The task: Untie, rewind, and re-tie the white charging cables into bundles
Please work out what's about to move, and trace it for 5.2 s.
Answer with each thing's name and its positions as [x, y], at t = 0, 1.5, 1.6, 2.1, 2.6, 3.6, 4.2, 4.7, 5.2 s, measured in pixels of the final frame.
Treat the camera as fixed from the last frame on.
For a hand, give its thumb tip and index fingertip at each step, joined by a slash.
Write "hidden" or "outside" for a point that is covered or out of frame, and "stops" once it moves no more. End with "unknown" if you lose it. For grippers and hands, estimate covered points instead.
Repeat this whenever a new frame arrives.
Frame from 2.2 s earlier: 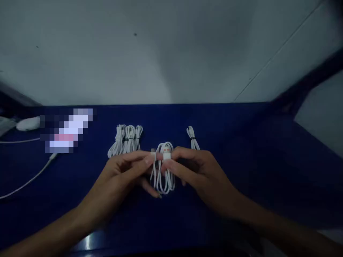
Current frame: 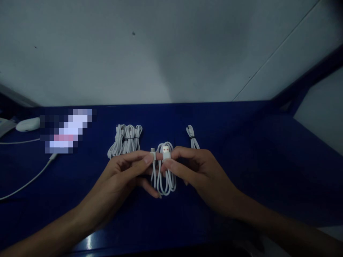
white USB charging cable: [163, 169] [164, 169] [164, 169] [163, 168] [163, 168] [164, 169] [163, 172] [164, 173] [166, 178]
left hand: [153, 158]/[165, 157] [154, 159]/[166, 159] [154, 158]/[165, 159] [154, 159]/[164, 159] [154, 159]/[165, 159] [151, 156]/[164, 155] [159, 164]/[158, 166] [165, 176]/[162, 170] [166, 172]/[158, 174]
right hand: [162, 164]/[162, 175] [162, 162]/[159, 174] [162, 163]/[157, 173] [161, 165]/[158, 173] [162, 163]/[158, 173] [170, 150]/[166, 177] [160, 173]/[171, 174] [157, 189]/[166, 189] [157, 178]/[170, 185]

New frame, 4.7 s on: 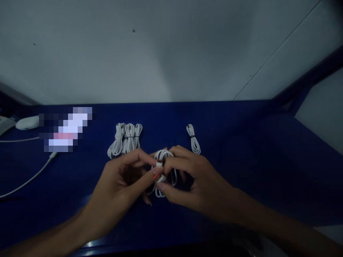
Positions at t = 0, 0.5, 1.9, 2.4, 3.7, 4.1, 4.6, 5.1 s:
white USB charging cable: [164, 172] [165, 177] [167, 183] stops
left hand: [165, 176]/[162, 170] [165, 171]/[158, 174] [164, 173]/[158, 181] [167, 175]/[159, 181] [163, 171]/[159, 180] stops
right hand: [157, 188]/[165, 188] [157, 178]/[169, 185] [158, 179]/[170, 187] [159, 181]/[167, 185] [162, 175]/[168, 184] stops

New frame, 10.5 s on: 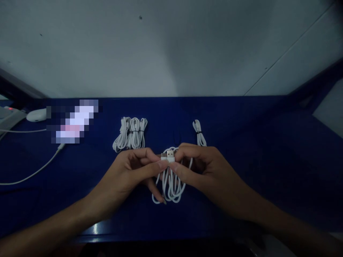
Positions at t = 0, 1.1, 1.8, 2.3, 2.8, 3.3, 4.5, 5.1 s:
white USB charging cable: [172, 176] [172, 176] [173, 175] [170, 174] [169, 174] [170, 173] [169, 174] [169, 166]
left hand: [169, 166]/[163, 174] [167, 166]/[166, 174] [168, 165]/[162, 173] [171, 166]/[162, 173] [168, 167]/[163, 173] [169, 167]/[166, 171] [167, 164]/[166, 172] [158, 150]/[159, 157]
right hand: [168, 168]/[177, 179] [166, 168]/[176, 178] [165, 169]/[179, 178] [165, 164]/[176, 176] [165, 165]/[175, 177] [166, 166]/[174, 175] [166, 163]/[172, 176] [166, 162]/[170, 167]

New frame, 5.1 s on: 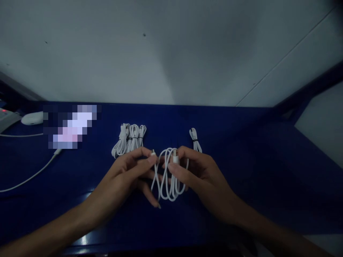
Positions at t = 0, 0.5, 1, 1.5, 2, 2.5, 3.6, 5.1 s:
white USB charging cable: [169, 174] [169, 168] [166, 168] [162, 166] [155, 161] [158, 156] [169, 164] [164, 157]
left hand: [159, 159]/[159, 165] [161, 159]/[157, 156] [156, 152]/[169, 154] [152, 150]/[178, 153] [151, 150]/[153, 151] [152, 150]/[152, 145] [148, 149]/[160, 155] [164, 157]/[168, 159]
right hand: [166, 170]/[170, 176] [181, 152]/[179, 167] [176, 150]/[164, 145] [171, 143]/[160, 140] [173, 141]/[164, 149] [182, 135]/[176, 142] [209, 147]/[221, 165] [175, 144]/[172, 162]

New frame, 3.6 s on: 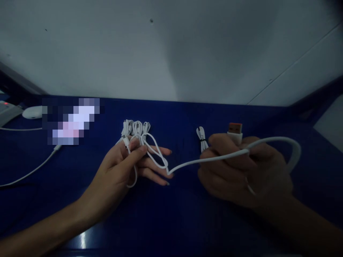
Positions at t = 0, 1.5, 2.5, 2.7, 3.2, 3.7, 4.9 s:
white USB charging cable: [180, 164] [173, 155] [170, 157] [169, 157] [167, 158] [163, 166] [163, 180]
left hand: [153, 145]/[167, 153] [174, 155]/[178, 157] [157, 144]/[168, 138] [157, 147]/[164, 137] [154, 148]/[162, 138] [148, 138]/[162, 140] [154, 139]/[179, 147]
right hand: [240, 142]/[249, 168] [186, 140]/[183, 161] [187, 140]/[167, 150] [188, 140]/[167, 151] [187, 141]/[165, 153] [185, 144]/[163, 154] [183, 150]/[154, 155]

